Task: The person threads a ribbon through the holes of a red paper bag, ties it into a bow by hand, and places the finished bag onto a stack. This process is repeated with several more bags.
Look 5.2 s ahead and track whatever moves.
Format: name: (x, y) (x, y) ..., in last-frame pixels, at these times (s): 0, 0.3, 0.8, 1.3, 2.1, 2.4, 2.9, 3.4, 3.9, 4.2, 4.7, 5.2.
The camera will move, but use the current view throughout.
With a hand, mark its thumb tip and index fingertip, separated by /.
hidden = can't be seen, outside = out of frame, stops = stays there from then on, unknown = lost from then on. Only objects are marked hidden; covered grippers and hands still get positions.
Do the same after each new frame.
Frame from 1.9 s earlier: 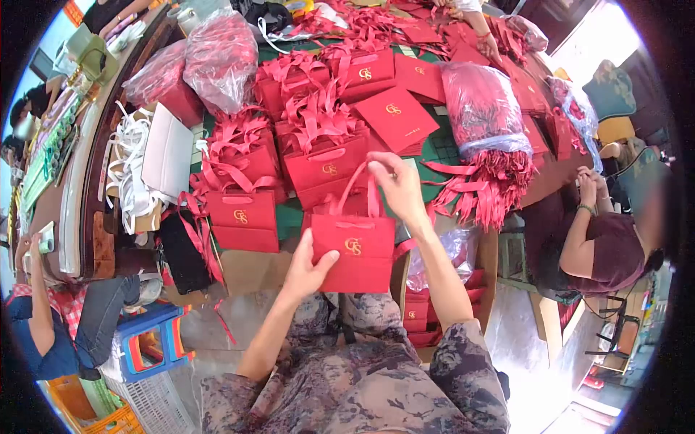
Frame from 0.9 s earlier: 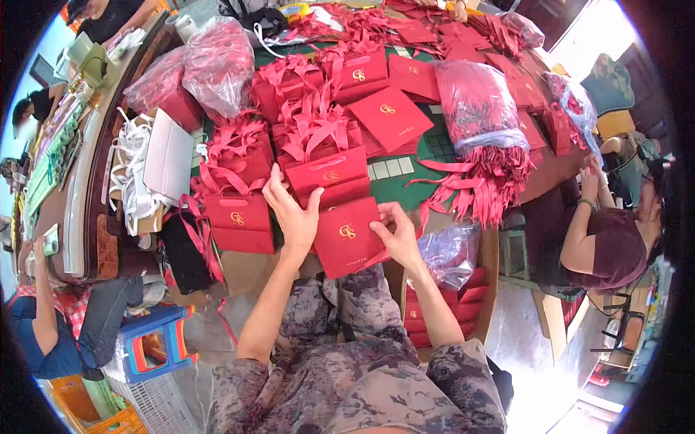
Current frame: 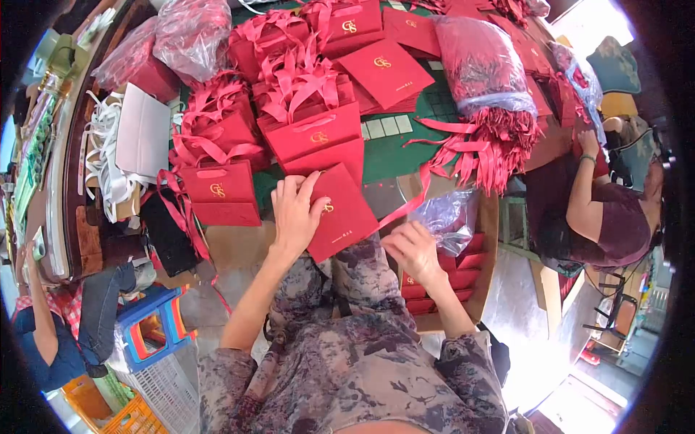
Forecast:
red paper bag with gold logo: (338, 213) (336, 213) (342, 230) (344, 240) (342, 255) (354, 256) (354, 249) (336, 225) (327, 228) stops
red ribbon: (407, 207) (412, 204) (421, 223) (394, 252) (350, 294) (349, 287) (348, 277) (347, 267) (323, 287) (318, 279) (296, 275) (295, 233)
left hand: (326, 200)/(316, 173) (321, 201)/(312, 179) (334, 219)/(333, 202) (337, 237)/(345, 222) (341, 235)/(340, 228) (347, 244)/(347, 239) (346, 249)/(348, 242) (334, 204)/(327, 198) (348, 260)/(345, 243) (331, 257)/(339, 260) (326, 244)/(339, 248) (308, 227)/(298, 202)
right hand: (385, 249)/(384, 241) (366, 246)/(362, 239) (360, 230)/(362, 221) (351, 231)/(359, 228) (357, 236)/(357, 228) (362, 233)/(354, 228) (355, 222)/(356, 218) (356, 240)/(370, 237) (366, 242)/(362, 247) (356, 236)/(355, 237) (339, 268)/(328, 258) (333, 236)/(331, 228)

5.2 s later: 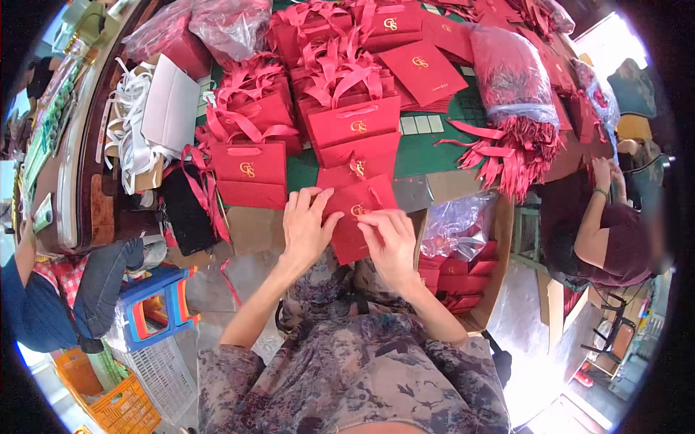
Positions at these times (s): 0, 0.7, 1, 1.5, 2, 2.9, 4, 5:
red paper bag with gold logo: (359, 217) (364, 220) (366, 222) (366, 222) (370, 210) (369, 231) (370, 233) (379, 250)
red ribbon: (376, 199) (362, 185) (363, 184) (366, 185) (364, 182) (376, 239) (371, 240) (393, 165)
left hand: (337, 215)/(329, 189) (332, 208)/(332, 203) (332, 208)/(335, 203) (333, 206)/(336, 201) (331, 216)/(338, 203) (354, 228)/(352, 224) (354, 196)/(349, 192) (366, 252)/(365, 199)
right hand: (364, 225)/(364, 216) (352, 218)/(357, 215) (354, 220)/(360, 218) (353, 220)/(359, 217) (344, 217)/(351, 216) (361, 207)/(361, 203) (366, 179)/(373, 173) (395, 155)/(390, 155)

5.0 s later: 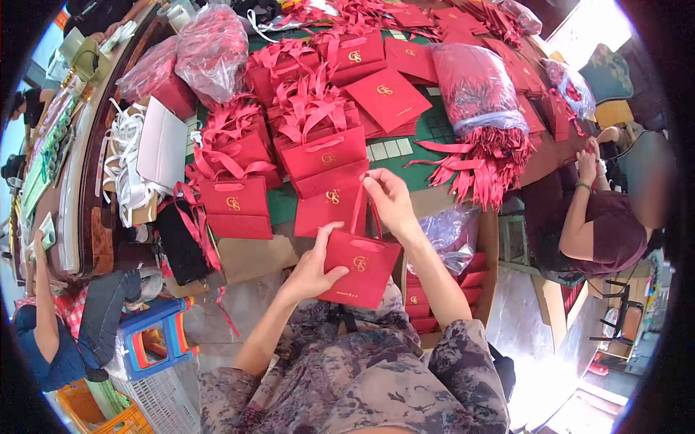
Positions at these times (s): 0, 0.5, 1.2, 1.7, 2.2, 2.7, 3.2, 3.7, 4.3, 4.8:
red paper bag with gold logo: (357, 269) (359, 274) (337, 267) (341, 222) (341, 241) (342, 243) (349, 241) (349, 242) (341, 246) (338, 253)
red ribbon: (364, 190) (370, 198) (352, 211) (336, 209) (321, 207) (307, 205) (312, 201) (308, 204) (299, 211) (292, 216)
red ribbon: hidden hidden hidden hidden hidden hidden (443, 175) (443, 175) (431, 239) (398, 241)
left hand: (345, 272)/(340, 224) (347, 278)/(337, 231) (319, 253)/(302, 215) (321, 236)/(297, 200) (321, 248)/(304, 204) (320, 242)/(311, 217) (337, 229)/(334, 209) (346, 231)/(339, 207) (340, 228)/(334, 213) (330, 228)/(331, 218)
right hand: (365, 181)/(361, 181) (376, 186)/(374, 187) (344, 309)/(337, 269) (352, 235)/(349, 223) (420, 168)/(421, 154) (432, 184)/(431, 181) (455, 191)/(456, 172) (461, 191)/(461, 175) (378, 237)/(380, 229) (348, 236)/(351, 230)

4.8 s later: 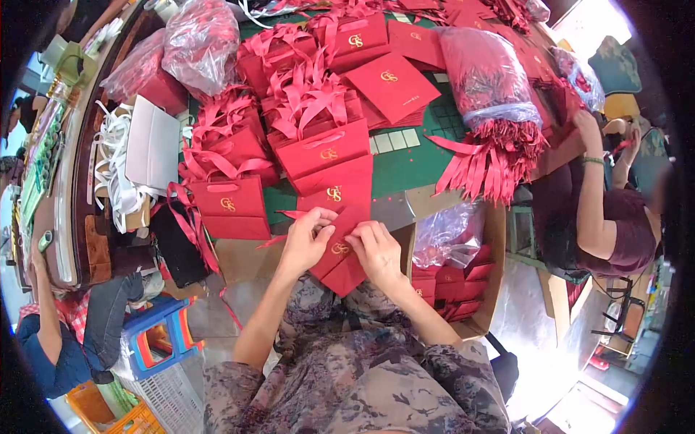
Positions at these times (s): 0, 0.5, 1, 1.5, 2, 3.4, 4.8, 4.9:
red paper bag with gold logo: (340, 254) (341, 248) (341, 251) (343, 255) (359, 264) (340, 243) (325, 242) (325, 243)
red ribbon: (291, 215) (303, 211) (309, 213) (312, 212) (326, 215) (314, 194) stops
red ribbon: (404, 243) (369, 245) hidden hidden hidden (397, 239) (362, 222) (364, 221)
left hand: (331, 227)/(333, 217) (335, 237)/(336, 222) (334, 238)/(340, 221) (346, 239)/(342, 224) (357, 251)/(360, 242) (333, 214)/(330, 202) (304, 243)/(295, 223) (304, 243)/(297, 224)
right hand: (351, 236)/(354, 231) (354, 232)/(356, 227) (348, 234)/(351, 225) (355, 239)/(354, 227) (363, 234)/(354, 228) (406, 257)/(413, 253) (319, 241)/(316, 233) (320, 238)/(319, 231)

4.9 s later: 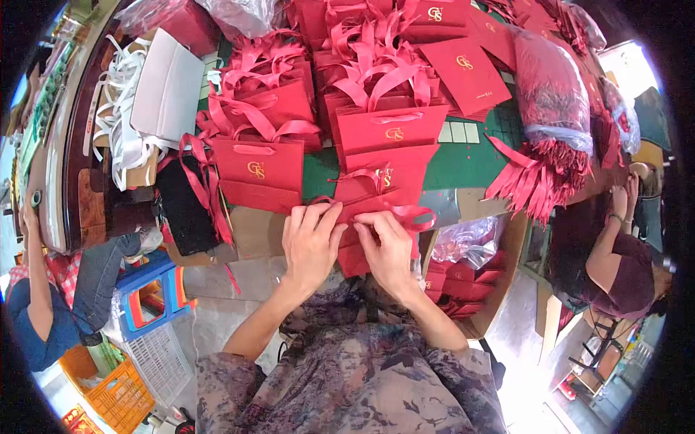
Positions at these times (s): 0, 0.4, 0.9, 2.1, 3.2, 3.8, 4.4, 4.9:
red paper bag with gold logo: (367, 233) (369, 234) (372, 234) (385, 248) (382, 249) (381, 245) (383, 221) (395, 239)
red ribbon: (362, 175) (361, 176) (360, 176) (342, 207) hidden hidden (369, 170) (407, 165)
red ribbon: (415, 217) (412, 215) (411, 215) (415, 245) (381, 245) (385, 244) (395, 214) (431, 165)
left hand: (342, 228)/(338, 206) (338, 224)/(338, 213) (339, 224)/(343, 215) (362, 240)/(368, 237) (369, 212)/(360, 211) (378, 220)/(372, 209) (373, 238)/(336, 200) (379, 251)/(369, 214)
right hand: (361, 225)/(362, 218) (353, 226)/(357, 220) (349, 226)/(360, 221) (374, 230)/(375, 224) (380, 211)/(391, 203) (383, 207)/(381, 201) (414, 172)/(410, 172) (447, 139)/(440, 130)

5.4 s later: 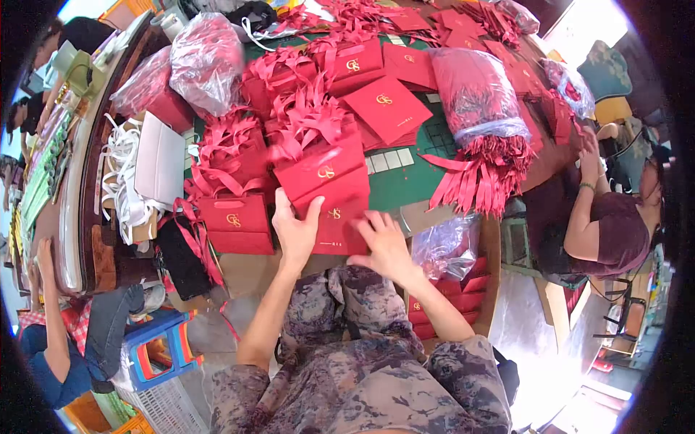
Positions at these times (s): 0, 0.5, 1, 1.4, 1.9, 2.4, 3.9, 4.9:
red paper bag with gold logo: (338, 226) (341, 227) (371, 262) (353, 258) (353, 260) (358, 257) (378, 270) (363, 263)
left hand: (322, 199)/(295, 179) (327, 214)/(330, 203) (330, 223)/(329, 213) (336, 257)/(325, 230) (349, 253)/(341, 227) (352, 250)/(345, 223) (401, 237)/(394, 247) (363, 253)/(363, 231)
right hand: (354, 256)/(354, 223) (366, 259)/(359, 245) (403, 287)/(402, 279) (427, 241)/(421, 223) (445, 207)/(446, 201) (449, 218)/(448, 211) (437, 245)/(440, 240) (379, 246)/(380, 241)

